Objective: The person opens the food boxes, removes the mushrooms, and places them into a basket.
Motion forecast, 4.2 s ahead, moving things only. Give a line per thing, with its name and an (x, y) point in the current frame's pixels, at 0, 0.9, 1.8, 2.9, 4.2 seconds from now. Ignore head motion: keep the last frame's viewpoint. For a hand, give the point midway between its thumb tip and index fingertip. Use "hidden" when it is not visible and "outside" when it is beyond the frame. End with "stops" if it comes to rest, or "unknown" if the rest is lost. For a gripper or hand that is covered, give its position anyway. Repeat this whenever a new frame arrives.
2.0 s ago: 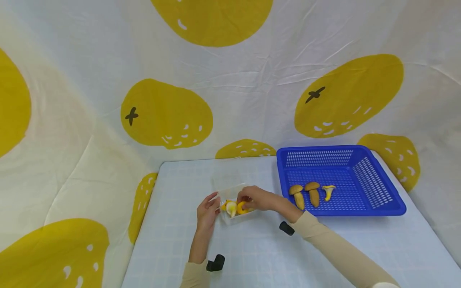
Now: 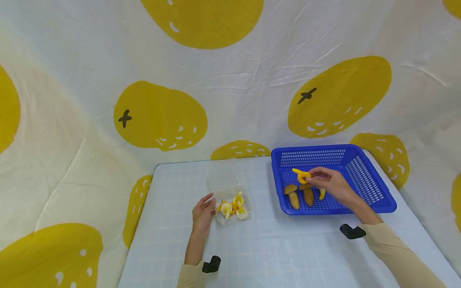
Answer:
golden yellow chanterelle mushroom: (303, 176) (334, 181) (332, 193) (338, 192) (338, 192)
right hand: (310, 178) (340, 184) (340, 197) (303, 182) (244, 190)

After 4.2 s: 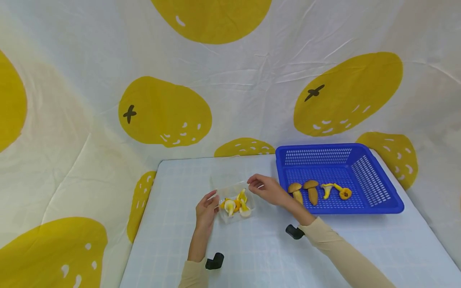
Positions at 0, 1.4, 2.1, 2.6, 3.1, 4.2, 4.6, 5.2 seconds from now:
yellow funnel-shaped chanterelle mushroom: (245, 210) hidden (249, 195) (267, 179) (282, 170) (292, 177) stops
right hand: (248, 187) (233, 209) (243, 186) (263, 169) (280, 161) (291, 170) (289, 172) (291, 168)

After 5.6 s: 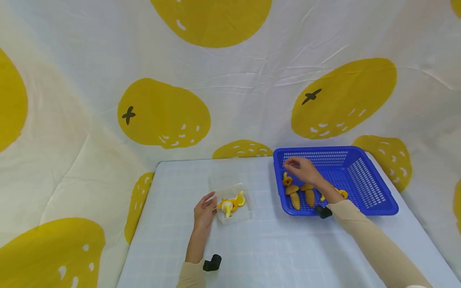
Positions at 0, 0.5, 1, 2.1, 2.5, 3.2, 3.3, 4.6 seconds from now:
pale yellow chanterelle mushroom: (227, 207) (227, 207) (227, 207) (227, 207) (228, 205) (239, 193) (242, 191) (285, 168)
right hand: (285, 167) (268, 175) (249, 185) (225, 206) (226, 207) (238, 193) (241, 191) (286, 166)

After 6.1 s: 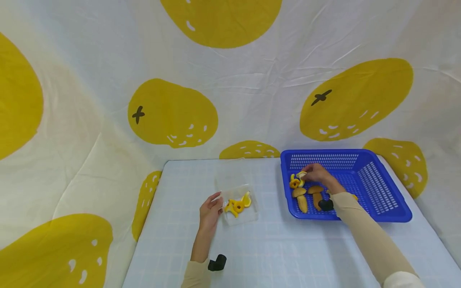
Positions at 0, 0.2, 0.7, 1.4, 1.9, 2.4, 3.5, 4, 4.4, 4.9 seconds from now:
orange-yellow chanterelle mushroom: (238, 206) (238, 206) (238, 206) (238, 206) (238, 206) (238, 206) (237, 205) (238, 205) (242, 199) (252, 191)
right hand: (304, 177) (303, 178) (309, 174) (288, 173) (269, 179) (250, 187) (233, 208) (236, 206) (240, 200) (252, 191)

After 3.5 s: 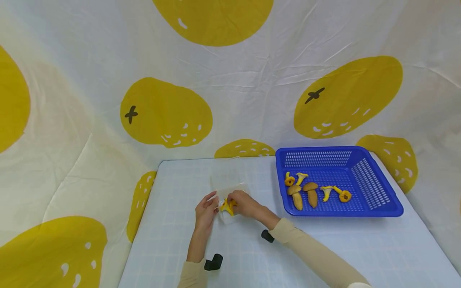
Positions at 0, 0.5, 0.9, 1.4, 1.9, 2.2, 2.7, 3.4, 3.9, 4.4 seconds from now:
orange-yellow chanterelle mushroom: (233, 204) (234, 204) (238, 198) (247, 190) (263, 179) (275, 175) (293, 168) (306, 168) (312, 173) (312, 177)
right hand: (229, 207) (231, 205) (236, 198) (248, 189) (265, 179) (278, 174) (297, 169) (310, 168) (317, 174) (317, 179)

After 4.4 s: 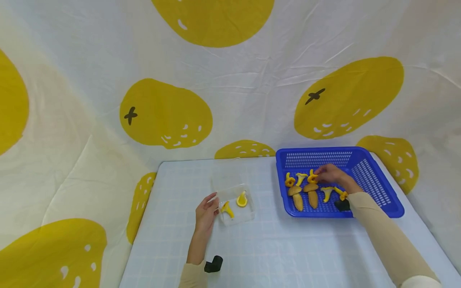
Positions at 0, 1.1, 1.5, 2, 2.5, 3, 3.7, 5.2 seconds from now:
slender yellow chanterelle mushroom: (227, 209) (227, 209) (227, 209) (227, 209) (227, 209) (227, 209) (227, 208) (248, 195)
right hand: (318, 180) (293, 169) (278, 173) (260, 181) (240, 191) (228, 203) (228, 207) (245, 194)

